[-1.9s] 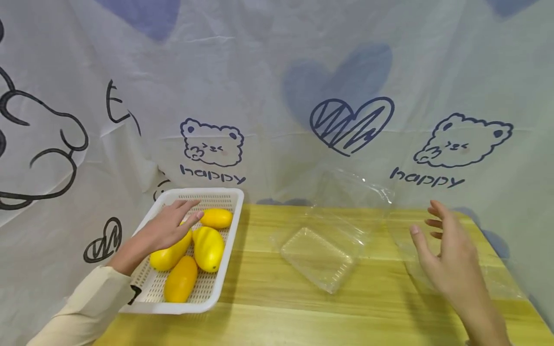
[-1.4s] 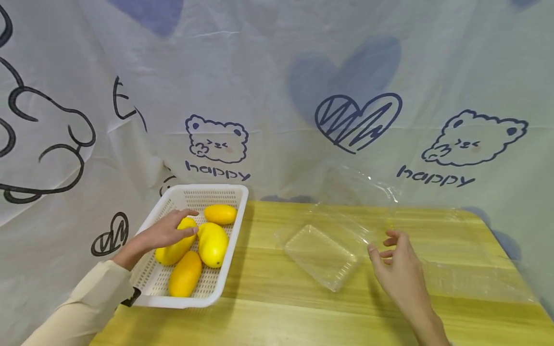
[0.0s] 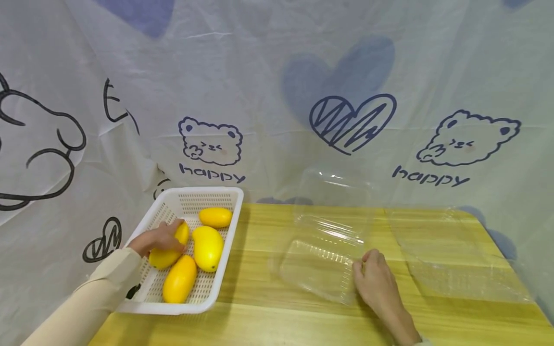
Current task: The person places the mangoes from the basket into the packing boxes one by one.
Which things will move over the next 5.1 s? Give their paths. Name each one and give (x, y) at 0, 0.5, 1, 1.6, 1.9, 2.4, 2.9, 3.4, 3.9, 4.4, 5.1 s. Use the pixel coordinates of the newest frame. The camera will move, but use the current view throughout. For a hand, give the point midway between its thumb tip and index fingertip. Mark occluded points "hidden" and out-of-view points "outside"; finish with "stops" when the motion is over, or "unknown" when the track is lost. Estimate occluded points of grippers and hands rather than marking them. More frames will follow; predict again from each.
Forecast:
large yellow mango: (170, 247) (173, 246) (173, 246) (173, 245) (173, 243) (171, 231) (172, 220) (180, 209) (196, 208) (216, 213) (244, 214)
left hand: (189, 230) (191, 230) (191, 230) (191, 231) (190, 228) (187, 217) (189, 204) (192, 194) (206, 192) (222, 200) (252, 204)

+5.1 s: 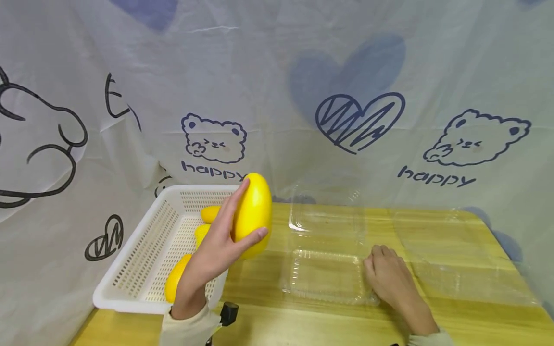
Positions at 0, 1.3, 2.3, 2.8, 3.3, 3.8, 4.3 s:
large yellow mango: (253, 215) (291, 225) (311, 235) (318, 238) (322, 240) (329, 249) (332, 264)
left hand: (257, 204) (289, 216) (305, 216) (305, 216) (309, 218) (322, 242) (323, 254)

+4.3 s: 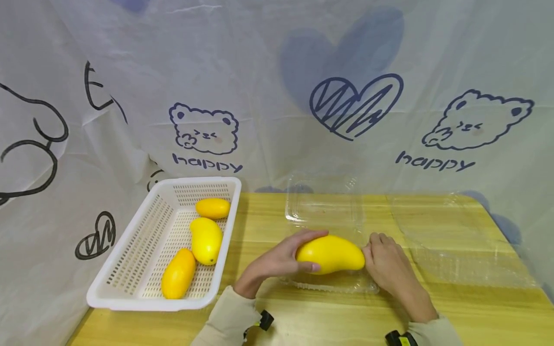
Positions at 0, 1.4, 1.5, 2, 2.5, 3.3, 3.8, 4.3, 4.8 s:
large yellow mango: (330, 255) (332, 271) stops
left hand: (320, 245) (319, 252) (319, 252) (318, 254) (320, 255) (302, 232) (249, 187) (212, 200) (202, 225)

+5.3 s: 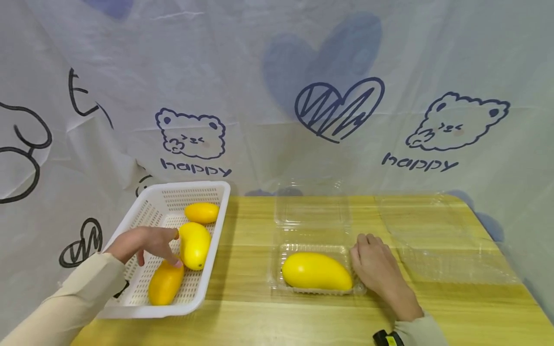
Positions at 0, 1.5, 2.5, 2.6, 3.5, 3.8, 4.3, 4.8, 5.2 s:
orange-yellow mango: (166, 281) (161, 267) (195, 226) (200, 223) (248, 222) (259, 219) (268, 217) (278, 217) (292, 227)
left hand: (184, 245) (174, 250) (208, 222) (212, 221) (255, 216) (265, 213) (271, 206) (282, 206) (292, 215)

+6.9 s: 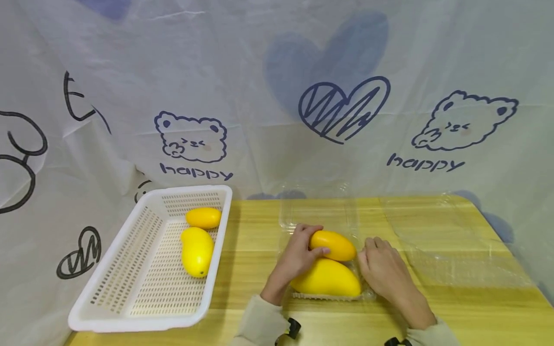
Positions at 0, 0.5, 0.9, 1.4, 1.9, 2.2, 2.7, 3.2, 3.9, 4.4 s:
left hand: (321, 233) (321, 237) (318, 238) (314, 240) (313, 239) (297, 222) (275, 212) (278, 216) (284, 214) (283, 210)

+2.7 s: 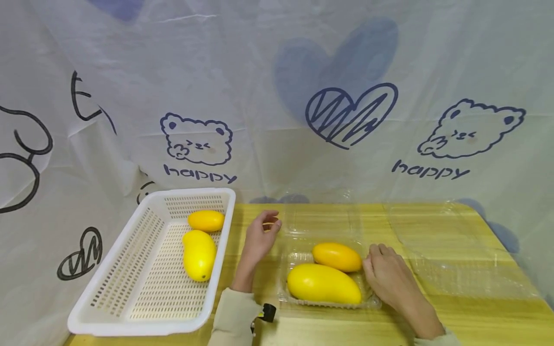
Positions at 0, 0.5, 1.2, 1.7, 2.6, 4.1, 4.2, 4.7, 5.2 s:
left hand: (279, 216) (281, 220) (288, 218) (287, 214) (285, 209) (283, 221) (283, 222) (284, 224) (294, 229)
right hand: (363, 256) (363, 256) (363, 256) (363, 255) (362, 248) (356, 226) (357, 227) (360, 230) (358, 238)

